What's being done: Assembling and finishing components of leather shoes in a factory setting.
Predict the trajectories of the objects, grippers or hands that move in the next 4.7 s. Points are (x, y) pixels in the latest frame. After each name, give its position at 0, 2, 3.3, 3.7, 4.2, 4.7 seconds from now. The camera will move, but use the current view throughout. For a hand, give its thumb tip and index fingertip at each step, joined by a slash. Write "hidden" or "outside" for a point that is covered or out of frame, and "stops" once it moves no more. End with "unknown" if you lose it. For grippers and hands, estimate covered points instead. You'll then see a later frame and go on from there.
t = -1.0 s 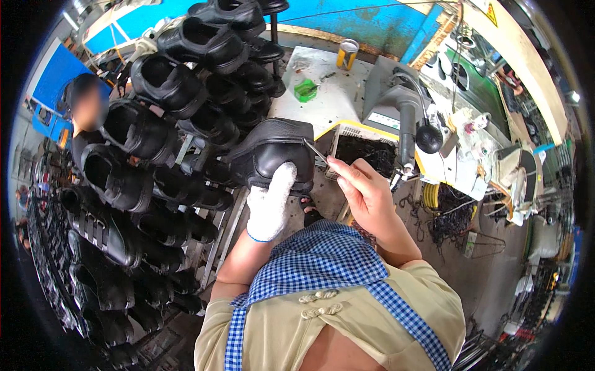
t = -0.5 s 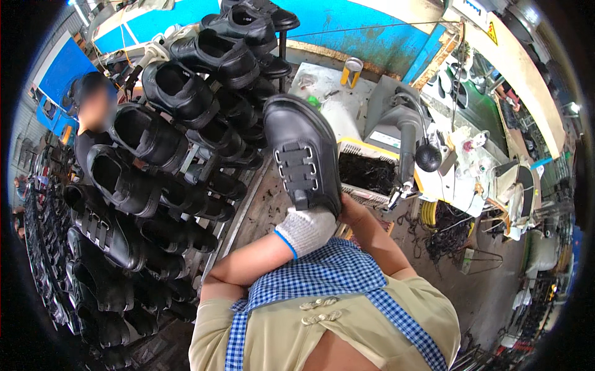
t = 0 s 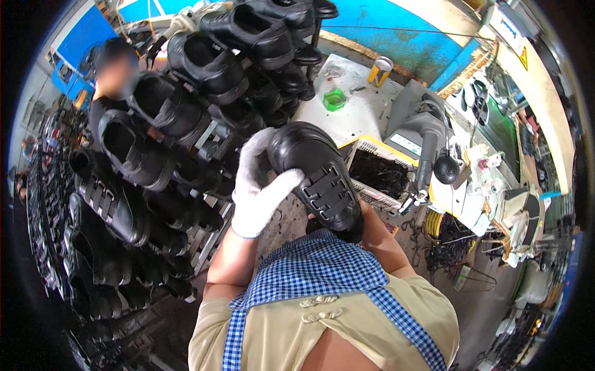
black leather shoe: (316, 181) (309, 213) (304, 215) (302, 215) (310, 219) (310, 218)
yellow-handled trimming knife: hidden (334, 204) (355, 197) stops
left hand: (301, 175)/(272, 132) (327, 216)/(317, 179) (318, 215)/(303, 180) (316, 215)/(299, 179) (324, 220)/(311, 181) (325, 219)/(312, 181)
right hand: (354, 200)/(321, 183) (363, 212)/(337, 204) (373, 207)/(347, 198) (380, 205)/(354, 199) stops

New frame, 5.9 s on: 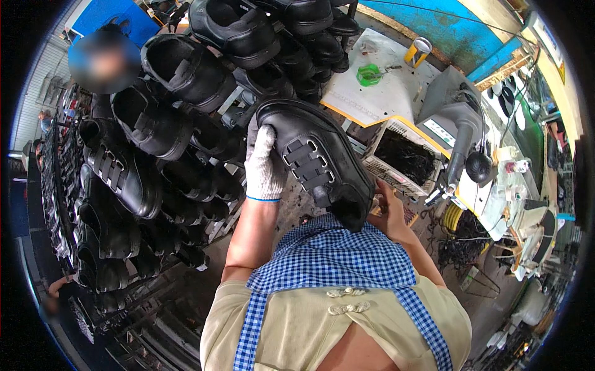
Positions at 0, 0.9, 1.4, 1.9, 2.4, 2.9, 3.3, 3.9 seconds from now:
black leather shoe: (314, 160) (239, 114) stops
black leather shoe: (212, 137) (215, 145) (242, 177) (280, 226) (281, 225) (311, 222) (312, 241) (297, 245)
yellow-handled trimming knife: hidden (277, 130) (298, 164) (304, 199) (344, 181) (357, 183) (351, 183) (335, 178)
left hand: (268, 130)/(271, 111) (224, 146)/(219, 144) (222, 178)/(228, 162) (263, 203)/(286, 185) (290, 210)/(301, 182) (333, 199)/(331, 170) (333, 200)/(329, 170) (324, 193)/(324, 171)
right hand: (362, 212)/(374, 179) (263, 148)/(273, 125) (280, 187)/(281, 147) (317, 206)/(297, 185) (355, 199)/(353, 183) (368, 217)/(366, 195) (363, 218)/(361, 195) (350, 212)/(345, 189)

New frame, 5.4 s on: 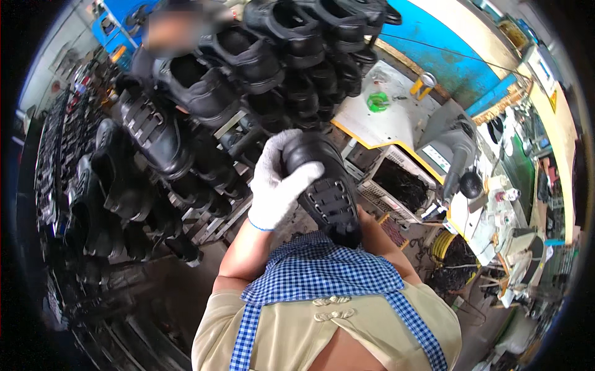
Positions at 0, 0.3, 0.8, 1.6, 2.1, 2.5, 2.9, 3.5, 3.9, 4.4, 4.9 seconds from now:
black leather shoe: (322, 187) (255, 157) (234, 135) stops
black leather shoe: (209, 158) (209, 158) (216, 165) (279, 201) (284, 212) (288, 211) (296, 222) (262, 218) (257, 221) (276, 221) (303, 222)
yellow-handled trimming knife: hidden hidden (276, 175) (296, 207) (309, 220) (308, 218) (307, 216) (305, 213) (300, 215) (330, 201) (357, 170)
left hand: (317, 170)/(294, 134) (219, 166)/(199, 152) (212, 168)/(209, 160) (265, 205)/(277, 194) (295, 220)/(295, 216) (273, 213)/(277, 204) (278, 225)/(295, 213) (277, 223)/(273, 210) (280, 223)/(269, 207) (295, 233)/(286, 213) (303, 233)/(301, 213)
right hand: (353, 206)/(324, 206) (292, 160)/(274, 170) (269, 180)/(264, 192) (310, 204)/(301, 196) (321, 222)/(320, 217) (327, 225)/(328, 222) (316, 214)/(308, 193) (327, 233)/(311, 216) (321, 236)/(307, 220) (315, 219)/(313, 198) (343, 181)/(345, 177)

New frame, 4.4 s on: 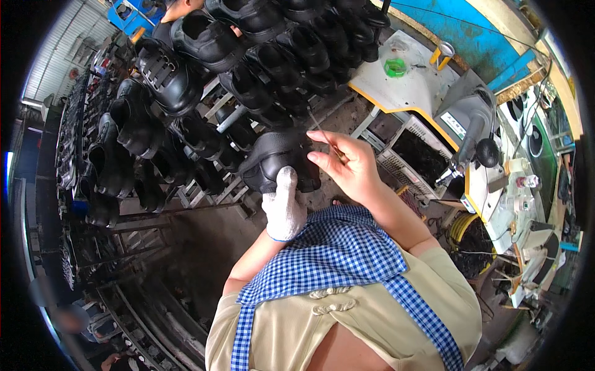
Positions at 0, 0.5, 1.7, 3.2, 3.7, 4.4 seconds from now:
black leather shoe: (277, 162) (304, 165) (283, 171) (269, 202) (279, 205) (285, 204)
yellow-handled trimming knife: (327, 139) (360, 116) hidden (306, 156) (304, 164) (303, 166)
left hand: (293, 173)/(287, 155) (301, 173)/(302, 155) (245, 173)/(215, 157) (289, 187)/(254, 157) (299, 190)/(263, 160) (305, 189)/(272, 159)
right hand: (313, 157)/(310, 135) (346, 125)/(348, 122) (335, 156)/(316, 170) (333, 156)/(300, 160) (335, 156)/(305, 162) (325, 161)/(303, 167)

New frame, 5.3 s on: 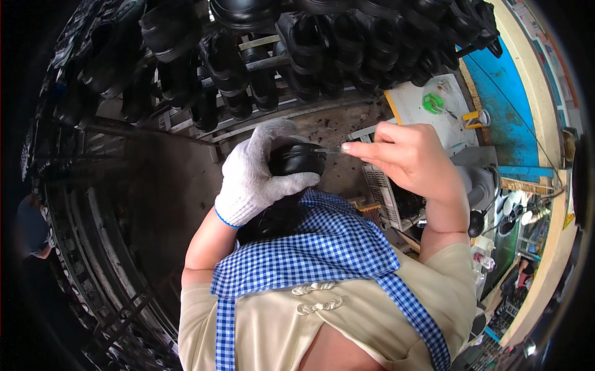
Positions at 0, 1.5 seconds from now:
black leather shoe: (286, 181) (264, 146)
left hand: (314, 179)/(288, 129) (206, 124)/(209, 92)
right hand: (365, 158)/(350, 151) (324, 175)/(313, 163)

